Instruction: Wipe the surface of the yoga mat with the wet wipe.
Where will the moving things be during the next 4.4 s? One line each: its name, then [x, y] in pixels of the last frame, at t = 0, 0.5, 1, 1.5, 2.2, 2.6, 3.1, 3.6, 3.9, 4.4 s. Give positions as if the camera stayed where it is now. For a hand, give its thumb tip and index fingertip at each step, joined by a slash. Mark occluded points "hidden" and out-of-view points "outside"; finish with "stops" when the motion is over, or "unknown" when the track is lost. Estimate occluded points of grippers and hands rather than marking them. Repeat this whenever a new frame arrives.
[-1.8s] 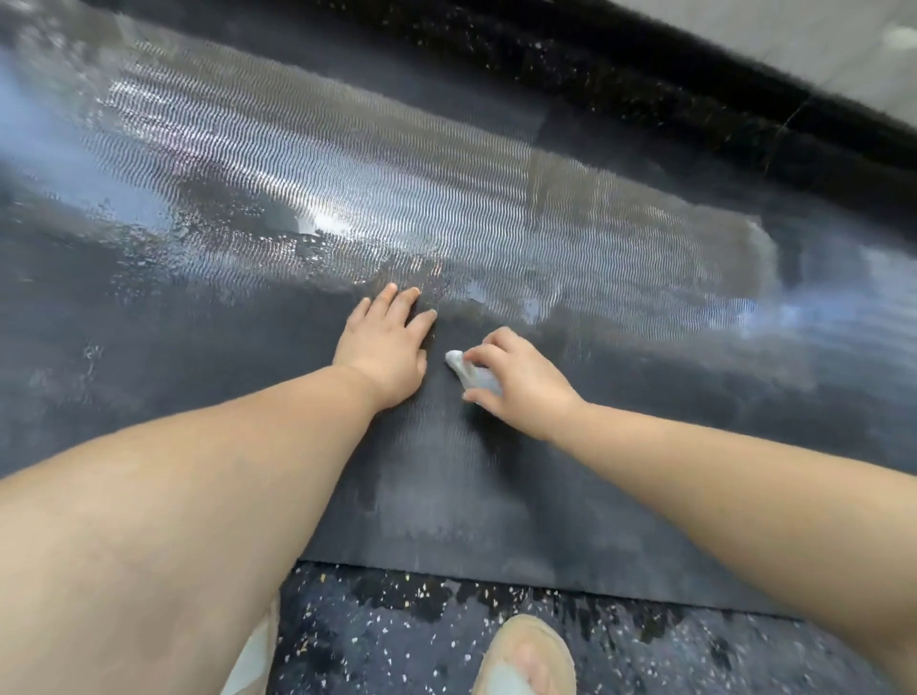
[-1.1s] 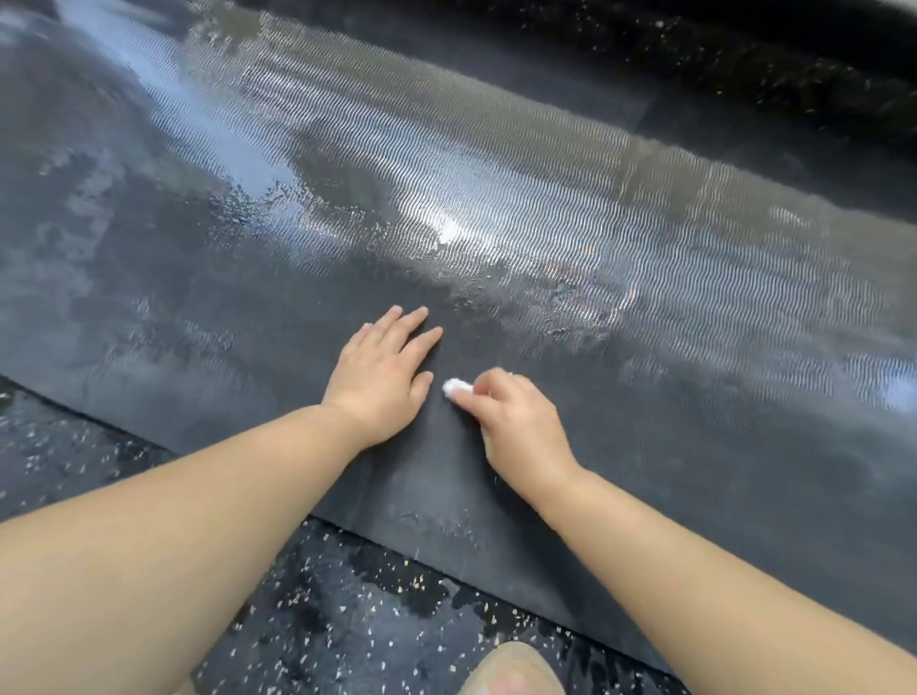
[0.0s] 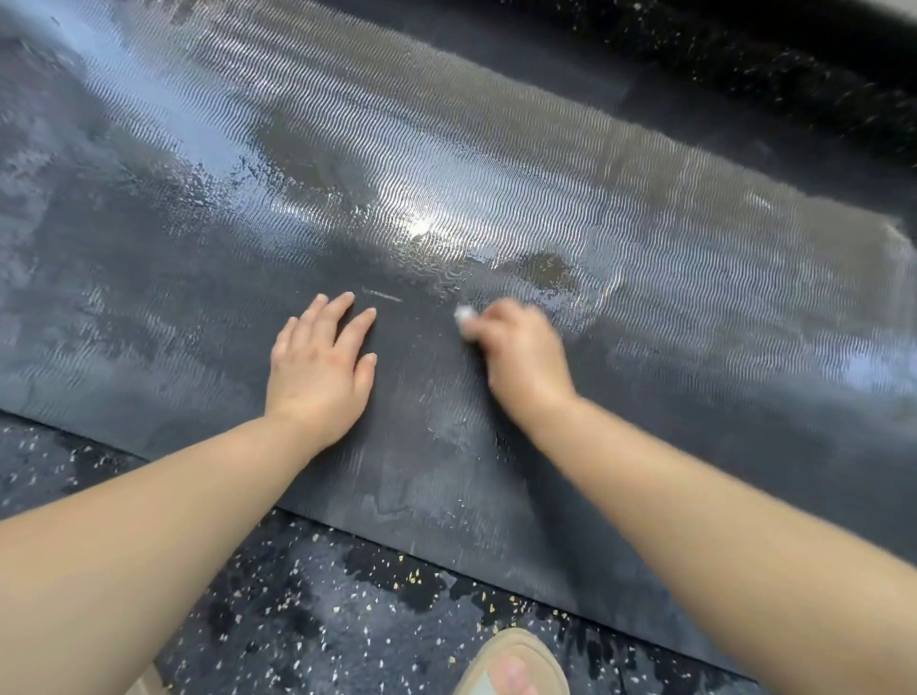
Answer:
white wet wipe: [466, 318] [506, 231] [404, 349] [357, 452] [470, 380] [568, 154] [526, 230] [528, 235] [598, 71] [548, 172]
left hand: [367, 347]/[364, 302] [366, 354]/[365, 307] [346, 371]/[346, 333] [353, 351]/[353, 325] [447, 245]/[447, 211] [460, 240]/[450, 207] [466, 218]/[449, 199] [471, 176]/[453, 134] stops
right hand: [483, 331]/[464, 321] [526, 237]/[504, 220] [416, 352]/[405, 345] [385, 452]/[357, 451] [503, 375]/[469, 372] [570, 147]/[570, 146] [539, 231]/[525, 228] [543, 243]/[528, 229] [595, 69]/[611, 78] [564, 173]/[548, 164]

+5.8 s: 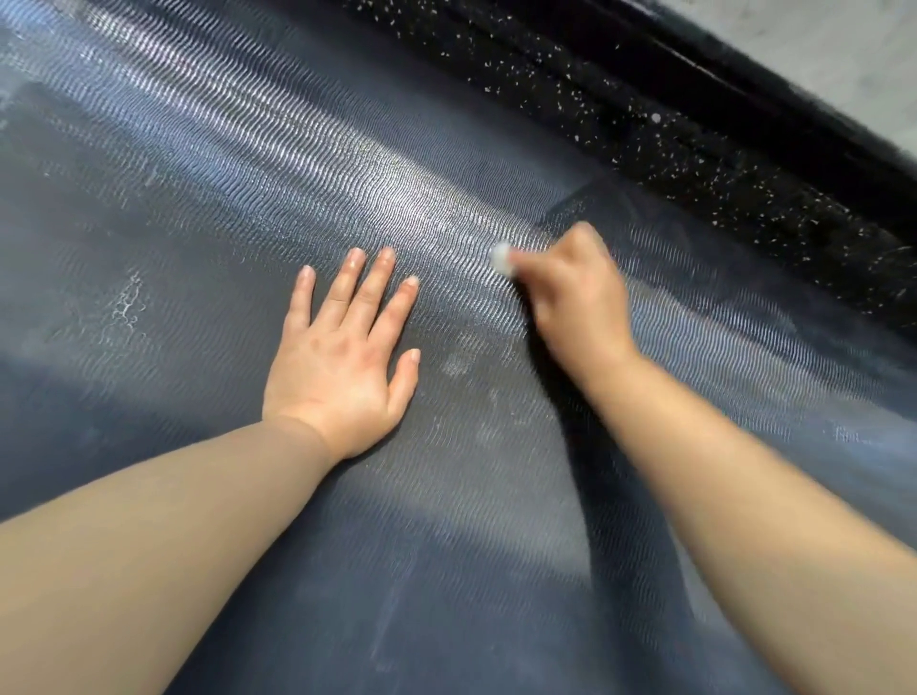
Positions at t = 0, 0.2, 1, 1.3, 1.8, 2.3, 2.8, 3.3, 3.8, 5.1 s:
white wet wipe: [502, 259] [578, 141] [495, 182] [435, 322] [424, 385] [474, 323] [457, 450] [336, 594] outside outside
left hand: [413, 346]/[398, 277] [413, 346]/[400, 279] [412, 346]/[399, 279] [410, 347]/[394, 276] [403, 344]/[394, 276] [404, 342]/[397, 269] [311, 560]/[318, 472] [238, 694]/[248, 597] outside/[213, 628] outside/[200, 625]
right hand: [507, 260]/[498, 256] [593, 144]/[564, 142] [499, 187]/[497, 180] [453, 321]/[435, 307] [439, 398]/[417, 371] [479, 332]/[479, 326] [472, 455]/[467, 446] [364, 607]/[337, 586] outside outside

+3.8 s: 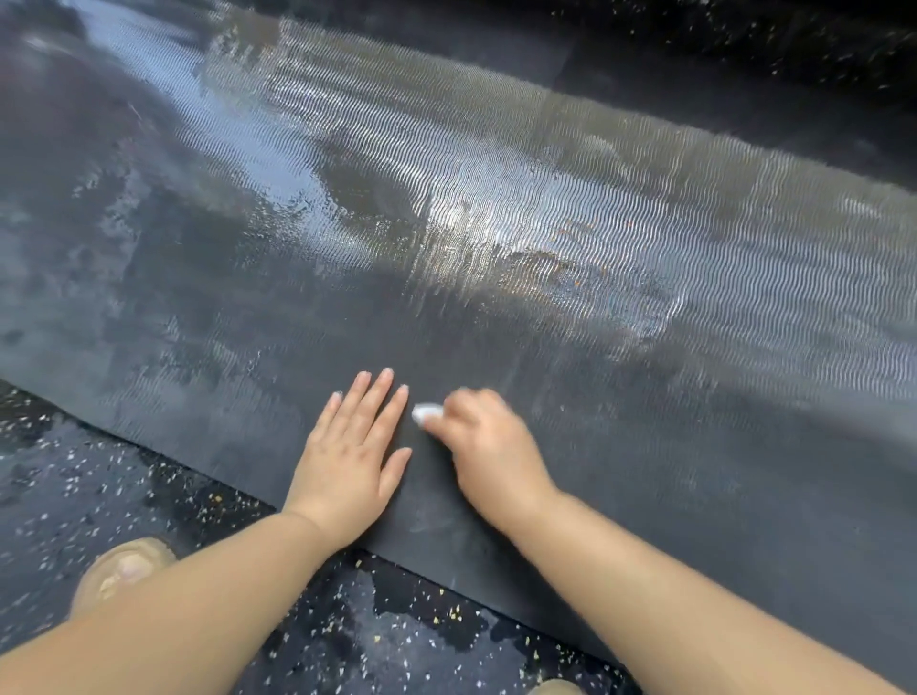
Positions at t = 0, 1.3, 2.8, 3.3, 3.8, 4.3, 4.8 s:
white wet wipe: [427, 414] [480, 521] [457, 401] [486, 349] [373, 482] [345, 457] [433, 270]
left hand: [409, 443]/[396, 401] [397, 458]/[390, 388] [387, 389]/[406, 327] [377, 395]/[396, 341] [365, 392]/[381, 336] [352, 373]/[366, 322] [354, 360]/[369, 317]
right hand: [440, 433]/[421, 418] [506, 533]/[478, 520] [478, 421]/[455, 404] [492, 350]/[481, 333] [397, 499]/[366, 480] [358, 482]/[339, 453] [443, 273]/[437, 271]

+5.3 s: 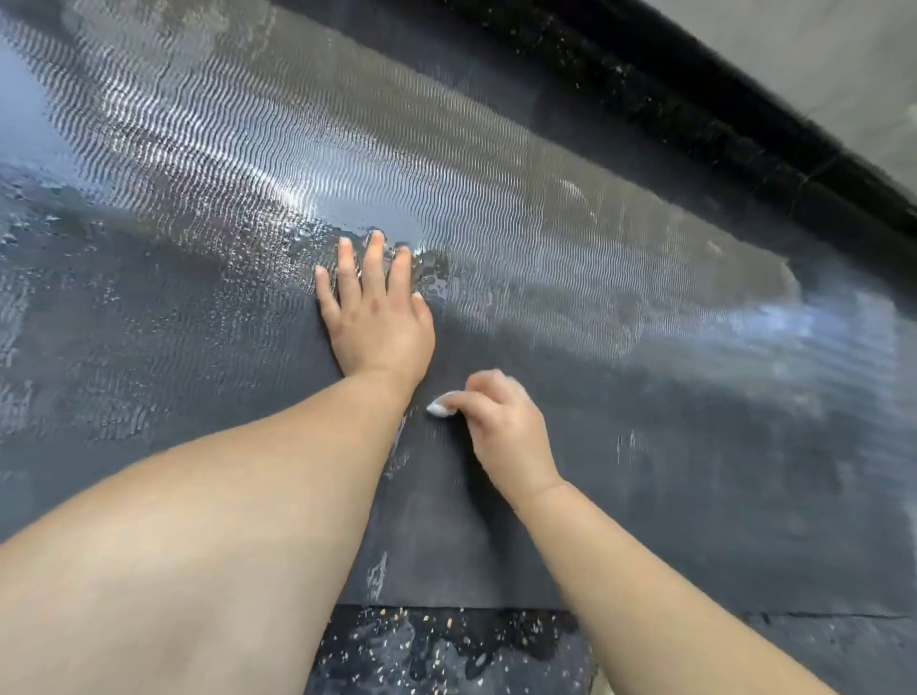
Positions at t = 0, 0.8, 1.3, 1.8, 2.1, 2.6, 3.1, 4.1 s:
white wet wipe: [441, 407] [469, 192] [470, 301] [503, 95] [474, 247] [457, 177] [494, 49] [400, 174]
left hand: [412, 291]/[398, 241] [420, 291]/[402, 255] [422, 293]/[400, 258] stops
right hand: [467, 411]/[444, 405] [470, 201]/[476, 197] [495, 296]/[467, 291] [517, 108]/[503, 98] [494, 244]/[474, 239] [471, 182]/[462, 179] [509, 43]/[501, 44] [416, 184]/[401, 176]

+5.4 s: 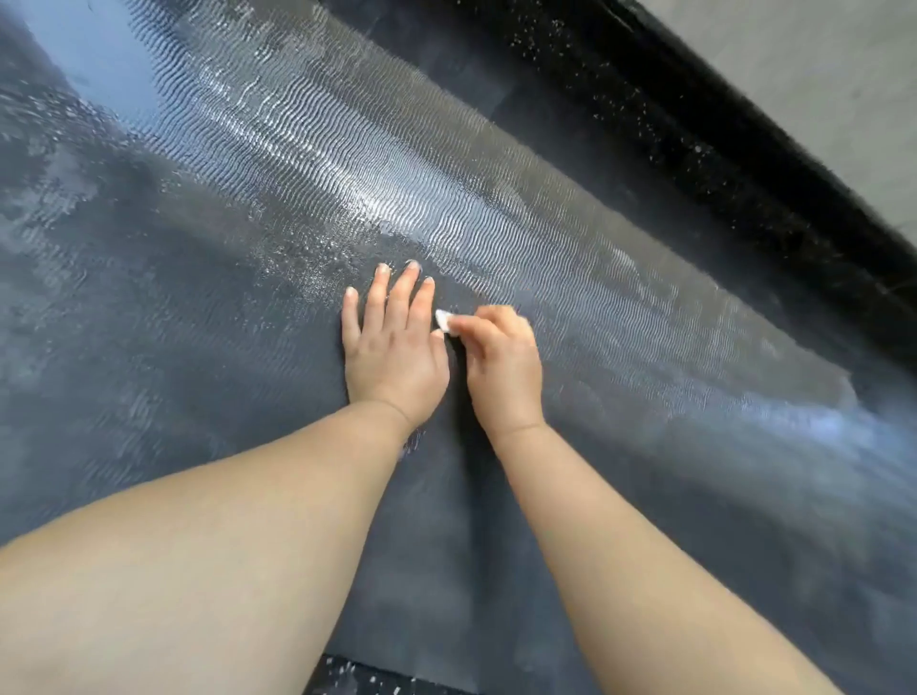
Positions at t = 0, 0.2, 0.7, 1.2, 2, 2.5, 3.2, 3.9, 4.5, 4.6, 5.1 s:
white wet wipe: [444, 321] [397, 497] [431, 333] [463, 298] [436, 246] [343, 479] [395, 530] [426, 602] [473, 523] [459, 505] [482, 353]
left hand: [434, 328]/[424, 273] [410, 334]/[416, 286] [326, 387]/[341, 326] [322, 388]/[334, 334] [324, 391]/[338, 331] [323, 392]/[339, 329] [336, 445]/[362, 382] [381, 443]/[390, 379] [371, 437]/[384, 375] [366, 444]/[383, 381] [332, 457]/[367, 395]
right hand: [466, 332]/[453, 324] [422, 511]/[400, 502] [453, 354]/[435, 340] [479, 315]/[468, 294] [453, 255]/[440, 242] [379, 475]/[342, 478] [417, 545]/[397, 528] [440, 583]/[417, 581] [468, 509]/[450, 504] [456, 495]/[441, 489] [496, 359]/[489, 353]

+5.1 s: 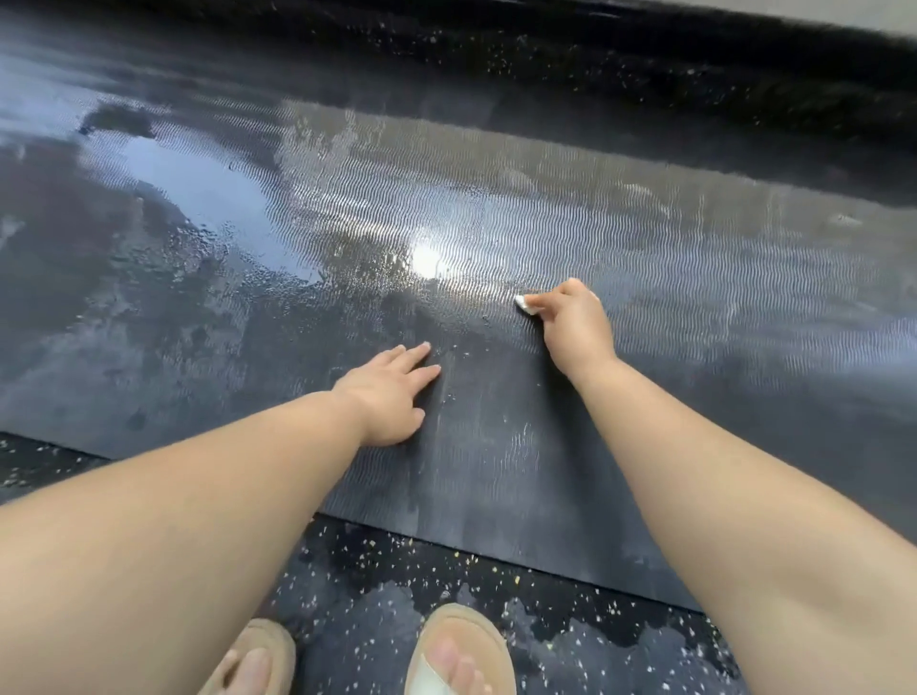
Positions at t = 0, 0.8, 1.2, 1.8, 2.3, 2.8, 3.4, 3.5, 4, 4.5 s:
white wet wipe: [526, 304] [472, 326] [450, 367] [396, 516] [387, 445] [434, 263] [405, 274] [414, 268] [371, 347] [372, 437]
left hand: [422, 401]/[440, 355] [416, 419]/[429, 363] [395, 435]/[406, 382] [365, 436]/[367, 397] [347, 423]/[354, 393] [337, 414]/[344, 392] [328, 409]/[334, 387] [329, 413]/[335, 387] [316, 404]/[327, 382] [346, 324]/[351, 305]
right hand: [537, 303]/[533, 303] [482, 334]/[478, 329] [468, 373]/[452, 368] [424, 517]/[393, 518] [409, 448]/[385, 448] [444, 261]/[440, 258] [419, 273]/[411, 269] [421, 269]/[418, 267] [396, 352]/[369, 348] [399, 426]/[373, 438]

